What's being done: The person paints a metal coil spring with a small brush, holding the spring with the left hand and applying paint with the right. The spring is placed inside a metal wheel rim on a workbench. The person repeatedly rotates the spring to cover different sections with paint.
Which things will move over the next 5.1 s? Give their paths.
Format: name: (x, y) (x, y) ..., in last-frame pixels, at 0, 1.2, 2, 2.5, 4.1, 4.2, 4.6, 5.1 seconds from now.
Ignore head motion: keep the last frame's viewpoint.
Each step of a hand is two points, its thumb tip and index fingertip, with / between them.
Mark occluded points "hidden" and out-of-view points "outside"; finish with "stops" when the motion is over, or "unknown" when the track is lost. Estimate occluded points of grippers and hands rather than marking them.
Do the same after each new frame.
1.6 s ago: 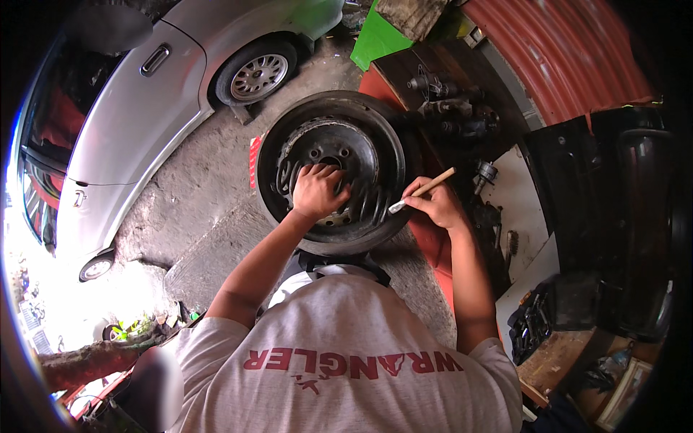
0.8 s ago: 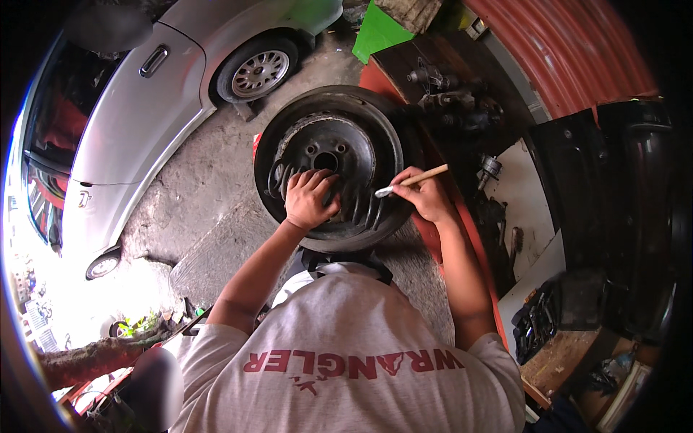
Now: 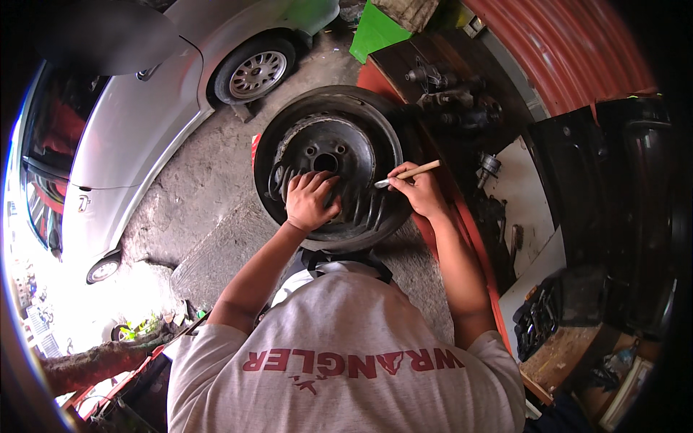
small wooden-handled paintbrush: (408, 174) (404, 201) (401, 212) (402, 213) (408, 204) (408, 202) (412, 190) (413, 199)
dark metal coil spring: (329, 198) (334, 195) (337, 179) (337, 178) (336, 186) (336, 187) (339, 182) (340, 182)
left hand: (336, 198)/(336, 178) (287, 167)/(275, 157) (283, 165)/(280, 159) (351, 170)/(345, 143) (351, 178)/(342, 160) (351, 180)/(342, 161) (352, 173)/(342, 156) (352, 171)/(342, 155)
right hand: (388, 183)/(388, 181) (382, 196)/(392, 194) (383, 202)/(393, 207) (393, 199)/(395, 189) (394, 200)/(393, 198) (392, 204)/(391, 202) (394, 186)/(396, 184) (396, 200)/(394, 197)

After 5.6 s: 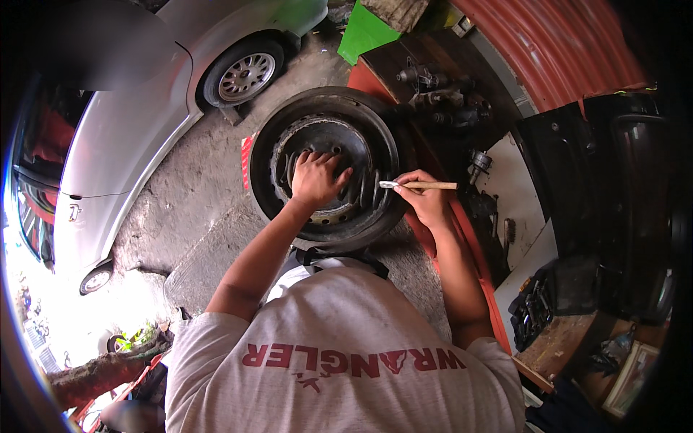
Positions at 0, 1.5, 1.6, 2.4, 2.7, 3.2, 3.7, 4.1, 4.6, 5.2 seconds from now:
small wooden-handled paintbrush: (418, 185) (411, 185) (410, 185) (411, 181) (417, 174) (413, 185) (399, 167) (397, 153) (390, 157) (409, 156)
right hand: (396, 190)/(399, 188) (391, 187)/(393, 184) (390, 185)/(394, 183) (387, 182)/(393, 181) (393, 172)/(398, 172) (388, 191)/(392, 191) (379, 176)/(384, 172) (382, 167)/(388, 160) (383, 175)/(385, 162) (394, 168)/(397, 163)

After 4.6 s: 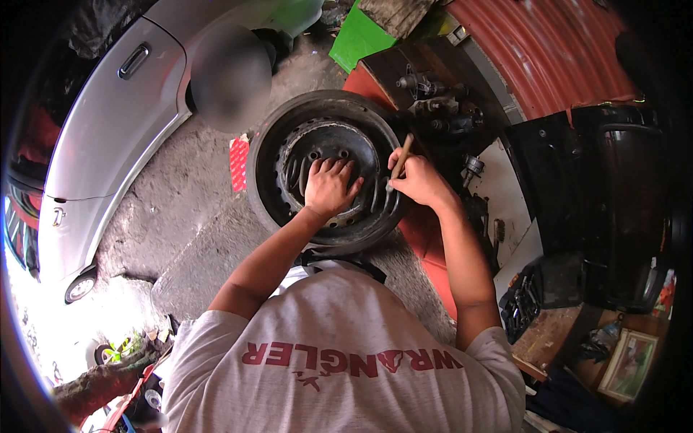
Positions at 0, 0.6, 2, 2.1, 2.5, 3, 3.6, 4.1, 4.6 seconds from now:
small wooden-handled paintbrush: (400, 162) (416, 162) (429, 184) (425, 183) (427, 184) (422, 197) (423, 191) (414, 213) (437, 205)
left hand: (361, 179)/(350, 162) (362, 180)/(352, 162) (353, 188)/(348, 166) (352, 190)/(348, 167) (352, 186)/(347, 166) (352, 185)/(346, 166) (355, 182)/(349, 165) (358, 177)/(350, 162) (353, 176)/(345, 164)
right hand: (392, 179)/(394, 167) (401, 173)/(404, 168) (407, 185)/(413, 181) (403, 187)/(409, 182) (403, 188)/(408, 183) (400, 205)/(406, 201) (401, 193)/(406, 192) (395, 212)/(400, 210) (417, 194)/(422, 194)

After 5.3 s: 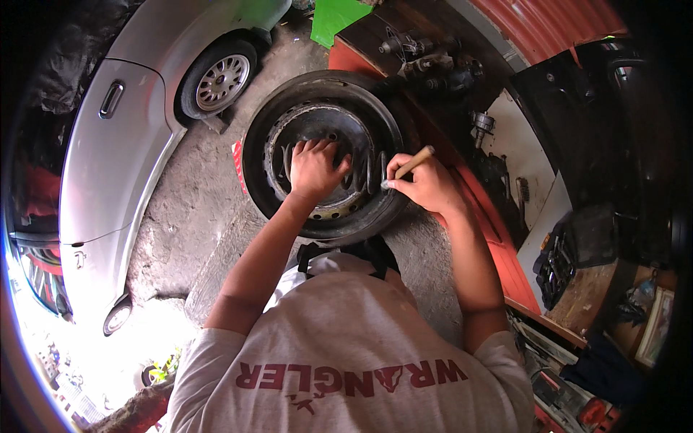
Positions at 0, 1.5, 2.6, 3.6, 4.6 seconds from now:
small wooden-handled paintbrush: (408, 167) (446, 146) (406, 159) (403, 150) (403, 167)
left hand: (348, 157)/(336, 146) (350, 170)/(339, 150) (351, 158)/(340, 145) (348, 163)/(337, 146) (287, 146)/(276, 142)
right hand: (391, 184)/(394, 176) (421, 149)/(423, 145) (388, 160)/(388, 169) (382, 154)/(380, 162) (381, 175)/(385, 179)

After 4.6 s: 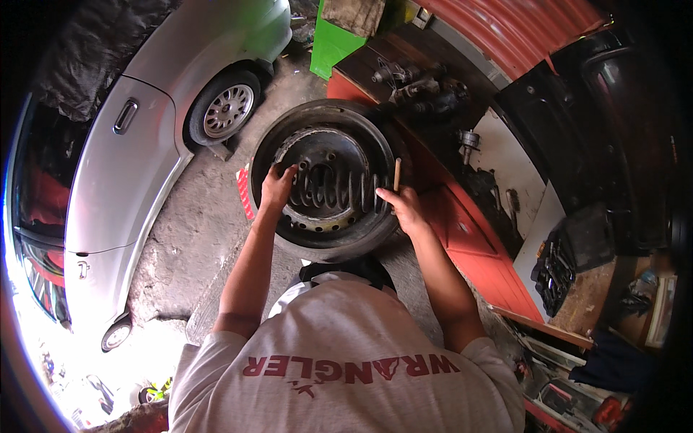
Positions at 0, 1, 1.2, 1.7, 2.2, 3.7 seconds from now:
small wooden-handled paintbrush: (396, 183) (390, 202) (404, 190) (436, 169) (433, 172) (412, 175)
left hand: (293, 167)/(283, 165) (358, 183)/(344, 160) (358, 189)/(342, 166) (357, 203)/(343, 178) (357, 192)/(344, 170) (358, 189)/(343, 169)
right hand: (377, 191)/(381, 195) (376, 207)/(388, 210) (393, 192)/(393, 199) (437, 159)/(425, 166) (407, 173)/(416, 165) (389, 183)/(393, 181)

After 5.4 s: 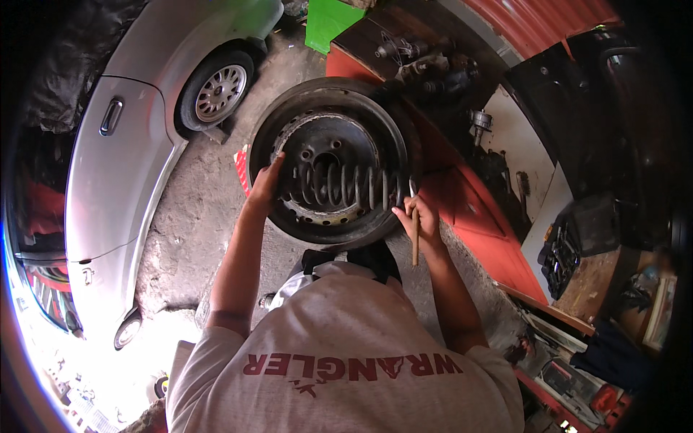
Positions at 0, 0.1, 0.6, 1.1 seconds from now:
small wooden-handled paintbrush: (415, 222) (425, 200) (429, 209) (429, 206)
left hand: (282, 155)/(294, 164) (283, 159)/(289, 166) (265, 178)/(279, 165) (263, 165)/(278, 164)
right hand: (394, 208)/(408, 209) (401, 188)/(412, 191) (401, 193)/(417, 196) (403, 190)/(420, 192)

